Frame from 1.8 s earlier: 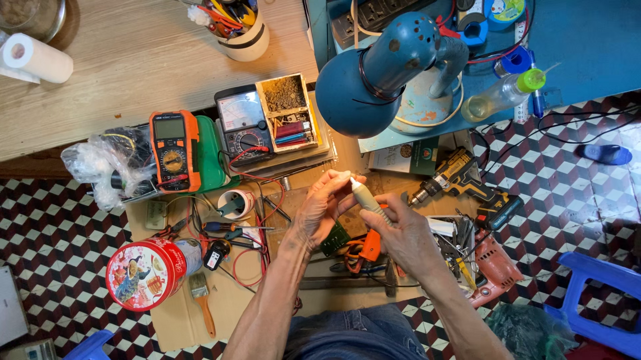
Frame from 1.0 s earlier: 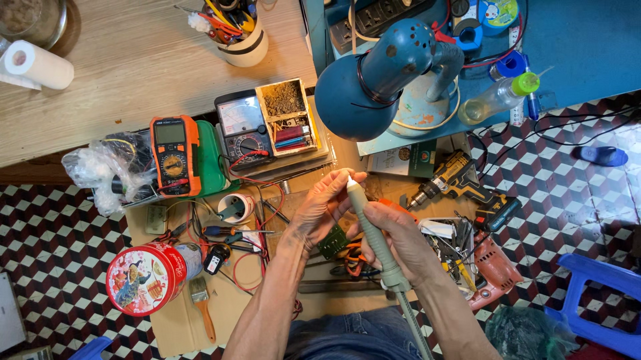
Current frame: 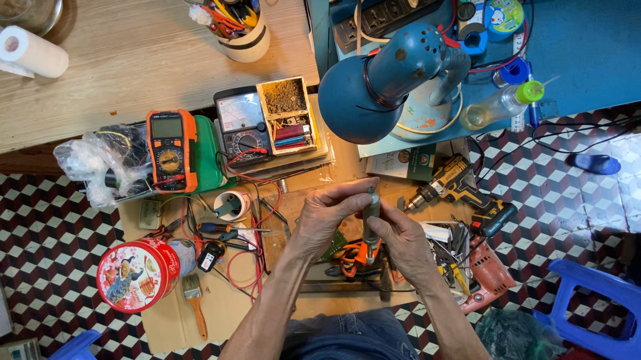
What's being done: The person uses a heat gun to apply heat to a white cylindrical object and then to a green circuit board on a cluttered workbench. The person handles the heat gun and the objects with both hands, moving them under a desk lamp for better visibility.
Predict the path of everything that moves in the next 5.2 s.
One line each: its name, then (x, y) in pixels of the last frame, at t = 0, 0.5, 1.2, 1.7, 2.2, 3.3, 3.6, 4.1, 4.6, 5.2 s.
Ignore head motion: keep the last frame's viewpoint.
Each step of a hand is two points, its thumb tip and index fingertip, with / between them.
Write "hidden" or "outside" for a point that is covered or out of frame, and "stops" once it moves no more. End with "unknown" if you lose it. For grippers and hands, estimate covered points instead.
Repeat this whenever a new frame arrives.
grey-white desoldering pump: (371, 226) (370, 243) (359, 330) (394, 352) (366, 275) (370, 263) (376, 265) (379, 262) (311, 262) (303, 291)
green circuit board: (335, 243) (335, 243) (335, 243) (327, 226) (325, 238) (333, 238) (333, 232) stops
round red tin with peacock lid: (135, 275) (135, 275) (135, 275) (135, 275) (135, 275) (135, 275) (135, 275) (135, 275) (135, 275) (162, 272)
left hand: (362, 200)/(370, 185) (364, 197)/(369, 181) (280, 227)/(282, 230) (322, 232)/(316, 221) (316, 228)/(320, 217) (326, 252)/(339, 221) (323, 248)/(305, 211) (332, 251)/(299, 236) (262, 263)/(262, 270) (155, 296)/(166, 285)
right hand: (372, 222)/(366, 200) (373, 220)/(363, 206) (348, 243)/(341, 248) (388, 300)/(389, 293) (356, 240)/(365, 244) (362, 239)/(369, 242) (365, 241)/(370, 243) (366, 237)/(371, 237) (313, 264)/(317, 249) (301, 260)/(299, 241)

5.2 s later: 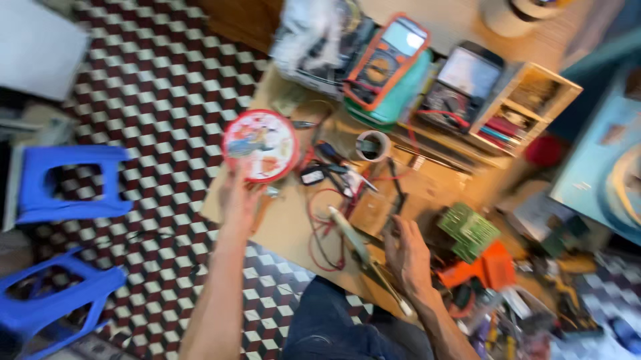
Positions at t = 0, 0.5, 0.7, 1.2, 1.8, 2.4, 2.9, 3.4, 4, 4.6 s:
green circuit board: (468, 230) (451, 221) (453, 220) (505, 250) (477, 241) (462, 228) (508, 288) (513, 298) (498, 293) (491, 301)
round red tin with peacock lid: (259, 146) (360, 217) (376, 219) (427, 228) (424, 228) (419, 231) (419, 231) (419, 231) (440, 234) (390, 208)
left hand: (241, 161)/(244, 158) (340, 217)/(334, 204) (358, 218)/(352, 207) (417, 221)/(406, 207) (385, 242)/(400, 197) (387, 228)/(413, 195) (389, 238)/(412, 201) (393, 237)/(417, 191) (431, 217)/(417, 198) (408, 243)/(416, 203)
right hand: (386, 235)/(398, 218) (440, 240)/(464, 204) (447, 239)/(467, 208) (478, 259)/(515, 235) (469, 250)/(479, 232) (448, 247)/(473, 211) (515, 282)/(493, 265) (518, 291)/(498, 273) (497, 291)/(488, 279) (484, 298)/(481, 282)

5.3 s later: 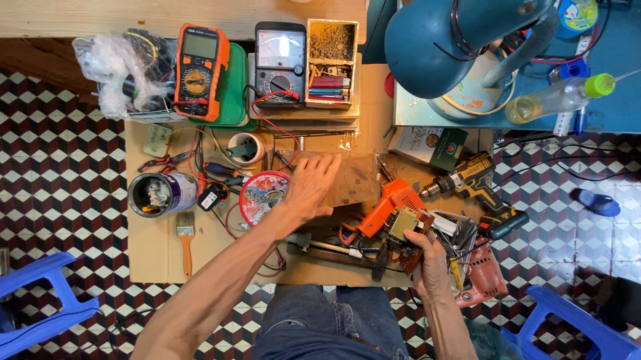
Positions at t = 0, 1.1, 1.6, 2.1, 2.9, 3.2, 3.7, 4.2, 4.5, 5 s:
green circuit board: (411, 234) (362, 225) (362, 225) (387, 234) (417, 238) (386, 190) (369, 176) (377, 175) (377, 165) (372, 167)
flat brown wooden block: (346, 182) (271, 199) (280, 202) (299, 201) (343, 182) (351, 181) (336, 176) hidden hidden hidden
left hand: (329, 212)/(336, 154) (265, 207)/(223, 176) (259, 209)/(258, 215) (281, 209)/(278, 199) (325, 181)/(324, 171) (334, 176)/(323, 167) (315, 170)/(316, 167) (359, 196)/(367, 153) (363, 186)/(368, 153) (365, 179)/(358, 141)
right hand: (411, 234)/(410, 221) (365, 222)/(362, 216) (364, 223)/(360, 219) (391, 234)/(386, 225) (416, 237)/(414, 225) (382, 210)/(396, 171) (389, 189)/(412, 150) (410, 240)/(410, 235) (393, 223)/(392, 220) (388, 169)/(384, 167)

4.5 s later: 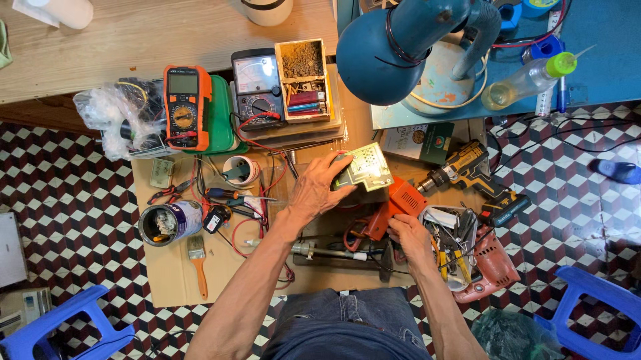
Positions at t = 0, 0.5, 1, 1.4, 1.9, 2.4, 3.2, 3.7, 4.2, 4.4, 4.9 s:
green circuit board: (363, 168) (361, 165) (368, 149) (376, 131) (374, 126) (372, 125) (368, 122) (365, 128) (360, 142) (357, 155) (348, 175)
left hand: (352, 191)/(351, 157) (351, 184)/(341, 148) (349, 159)/(349, 147) (354, 146)/(354, 134) (349, 137)/(351, 138) (346, 137)/(348, 140) (344, 134)/(346, 134) (345, 139)/(343, 140) (340, 151)/(340, 151) (339, 163)/(341, 160) (332, 175)/(336, 167)
right hand: (395, 220)/(395, 217) (376, 170)/(373, 168) (384, 162)/(378, 157) (391, 146)/(385, 140) (387, 129)/(382, 129) (382, 127)/(378, 127) (378, 130)/(375, 126) (368, 150)/(369, 137) (366, 158)/(366, 148) (363, 168)/(367, 159) (364, 177)/(366, 162)

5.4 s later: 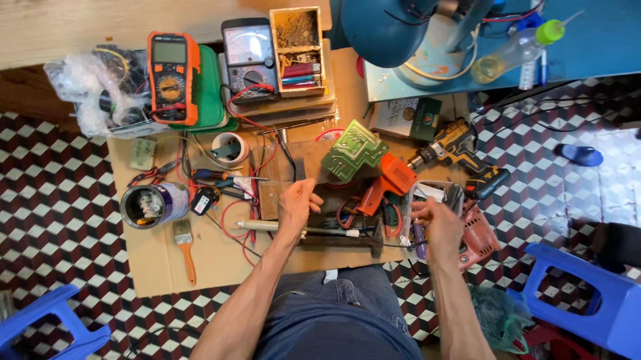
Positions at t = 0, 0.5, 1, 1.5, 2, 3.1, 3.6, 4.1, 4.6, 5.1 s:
grey-white desoldering pump: (301, 230) (301, 228) (298, 229) (303, 223) (309, 224) (309, 224) (309, 224) (309, 224) (309, 224) (309, 217)
orange soldering gun: (391, 179) (402, 169) (413, 163) (493, 192) (627, 207) (317, 82) (320, 14) (321, 26) (316, 28) (345, 78)
left hand: (310, 181)/(316, 184) (282, 221)/(292, 239) (291, 216)/(297, 223) (306, 197)/(310, 209) (331, 175)/(335, 175) (286, 137)/(295, 152) (284, 168)/(289, 183) (290, 165)/(296, 181) (287, 171)/(293, 185) (286, 193)/(291, 204)
right hand: (429, 202)/(416, 206) (376, 176)/(378, 176) (386, 164)/(387, 161) (432, 199)/(438, 198) (536, 187)/(531, 184) (294, 108)/(311, 105) (297, 34)/(303, 46) (295, 44)/(306, 55) (290, 44)/(300, 52) (310, 92)/(328, 83)

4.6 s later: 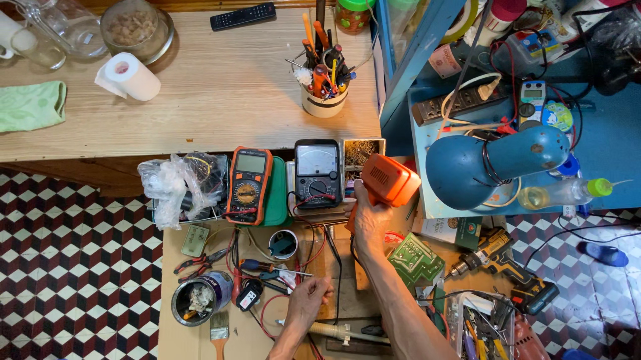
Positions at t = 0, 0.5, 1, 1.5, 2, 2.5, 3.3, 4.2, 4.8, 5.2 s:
grey-white desoldering pump: (337, 332) (337, 324) (337, 328) (341, 332) (343, 333) (342, 328) (330, 319) (352, 344) (350, 238) (351, 239)
orange soldering gun: (389, 182) (422, 225) (403, 185) (404, 180) (407, 181) (403, 187) (524, 329) (530, 338) outside outside
left hand: (327, 279)/(329, 292) (319, 298)/(321, 309) (328, 318)/(331, 328) (327, 302)/(331, 315) (328, 302)/(330, 315) (324, 300)/(325, 313) (326, 322)/(322, 330) outside/(344, 344) (368, 245)/(358, 258) (372, 242)/(359, 244)
right hand: (358, 184)/(361, 187) (383, 230)/(393, 220) (370, 196)/(372, 205) (369, 192)/(374, 196) (371, 193)/(378, 198) (368, 195)/(378, 188) (479, 320)/(486, 319) (487, 341)/(487, 326) outside/(512, 359) outside/(508, 355)

